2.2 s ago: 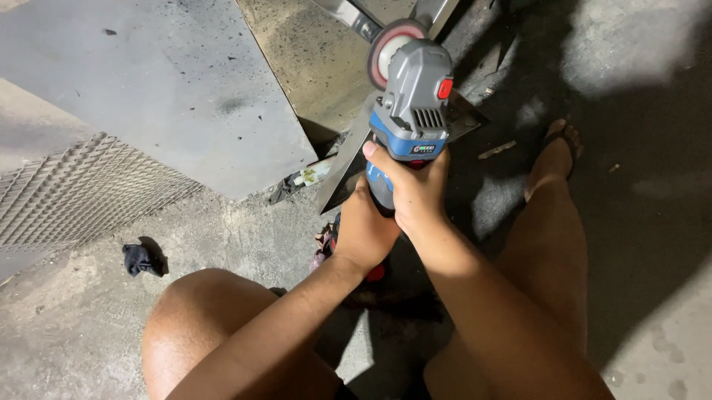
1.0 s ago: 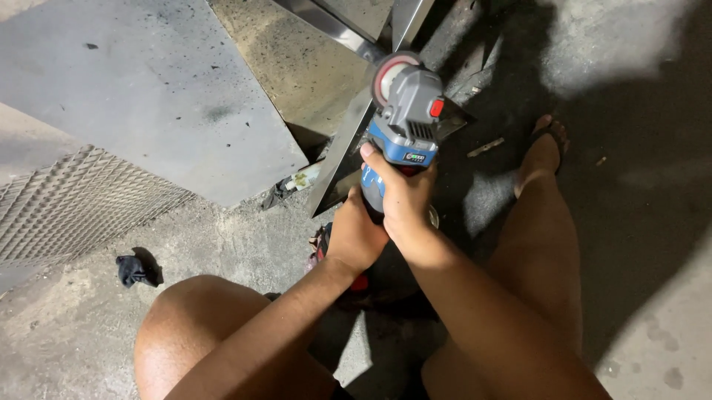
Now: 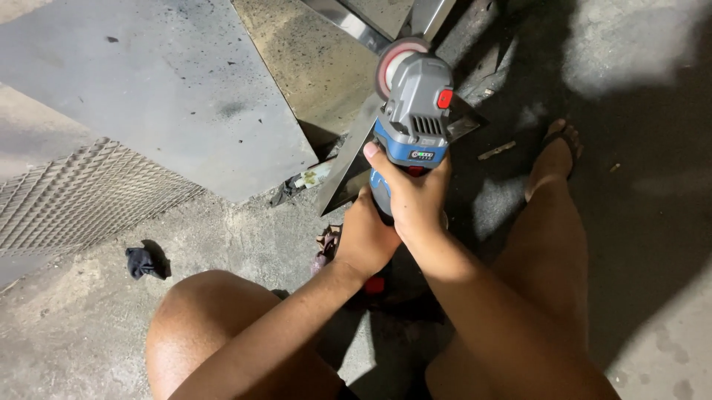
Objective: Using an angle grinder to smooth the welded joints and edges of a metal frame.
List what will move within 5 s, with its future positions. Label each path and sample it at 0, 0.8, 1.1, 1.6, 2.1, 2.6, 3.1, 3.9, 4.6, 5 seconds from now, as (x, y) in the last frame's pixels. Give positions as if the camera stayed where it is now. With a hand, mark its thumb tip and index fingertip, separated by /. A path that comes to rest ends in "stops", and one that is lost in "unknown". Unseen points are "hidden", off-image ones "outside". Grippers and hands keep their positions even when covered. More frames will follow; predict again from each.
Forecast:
right hand: (360, 149)/(403, 125) (362, 151)/(399, 125) (358, 151)/(401, 123) (346, 158)/(389, 124) (353, 155)/(391, 128) (357, 154)/(397, 132) (378, 149)/(415, 141) (355, 150)/(409, 123) (360, 148)/(405, 125) (368, 145)/(407, 129)

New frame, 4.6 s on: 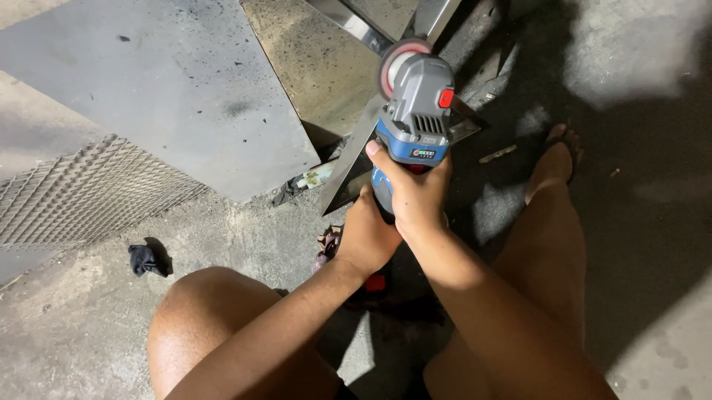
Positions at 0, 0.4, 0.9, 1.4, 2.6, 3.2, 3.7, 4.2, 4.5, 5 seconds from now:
blue and gray cordless angle grinder: (409, 137) (414, 139) (420, 141) (419, 138) (416, 135) (416, 142) (421, 145) (421, 140) stops
right hand: (361, 147)/(406, 125) (369, 144)/(408, 129) (382, 143)/(415, 136) (373, 141)/(415, 127) (364, 139)/(410, 122) (371, 145)/(406, 134) (386, 141)/(414, 140) (380, 139)/(412, 134) (378, 139)/(414, 131) (384, 139)/(418, 132)

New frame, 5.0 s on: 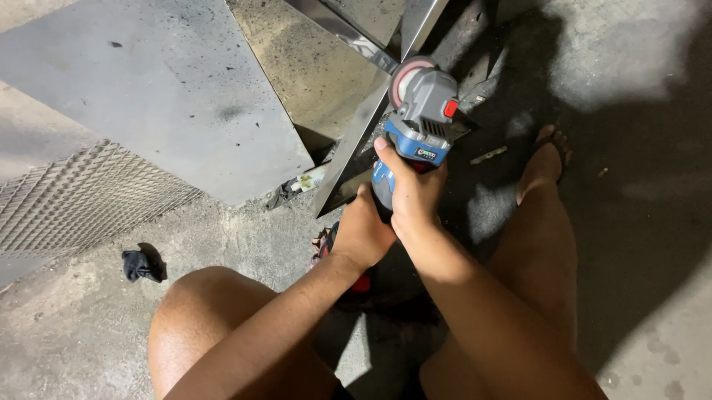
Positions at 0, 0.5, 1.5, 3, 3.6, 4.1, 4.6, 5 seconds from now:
right hand: (381, 139)/(413, 132) (367, 139)/(403, 127) (365, 134)/(391, 124) (372, 131)/(400, 129) (375, 137)/(405, 134) (383, 131)/(408, 129) (376, 136)/(403, 134) (371, 141)/(403, 139)

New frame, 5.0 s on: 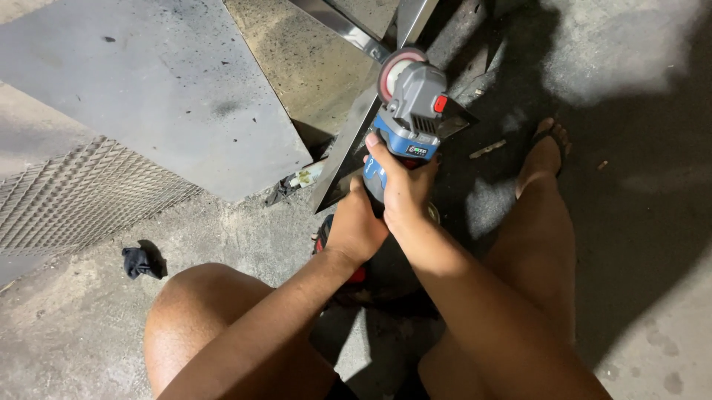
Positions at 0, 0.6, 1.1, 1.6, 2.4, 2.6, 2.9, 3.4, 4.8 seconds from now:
right hand: (370, 134)/(403, 132) (371, 136)/(404, 133) (361, 136)/(390, 125) (372, 141)/(404, 136) (361, 138)/(395, 124) (361, 143)/(398, 128) (363, 141)/(400, 127) (351, 153)/(392, 133) (365, 134)/(401, 127)

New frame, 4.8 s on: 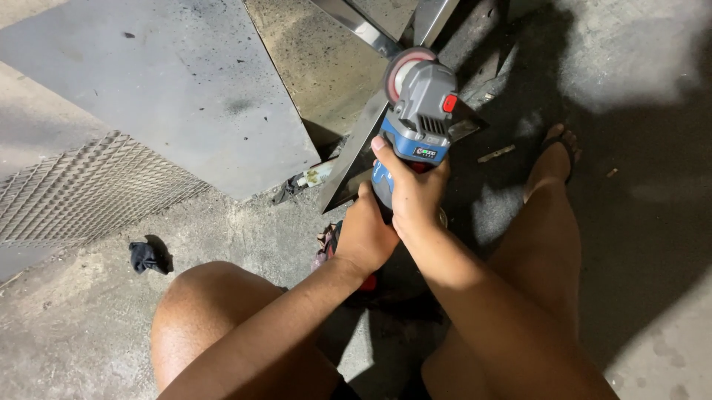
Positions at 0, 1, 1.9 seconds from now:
right hand: (373, 138)/(410, 131) (370, 131)/(402, 118) (387, 132)/(411, 130)

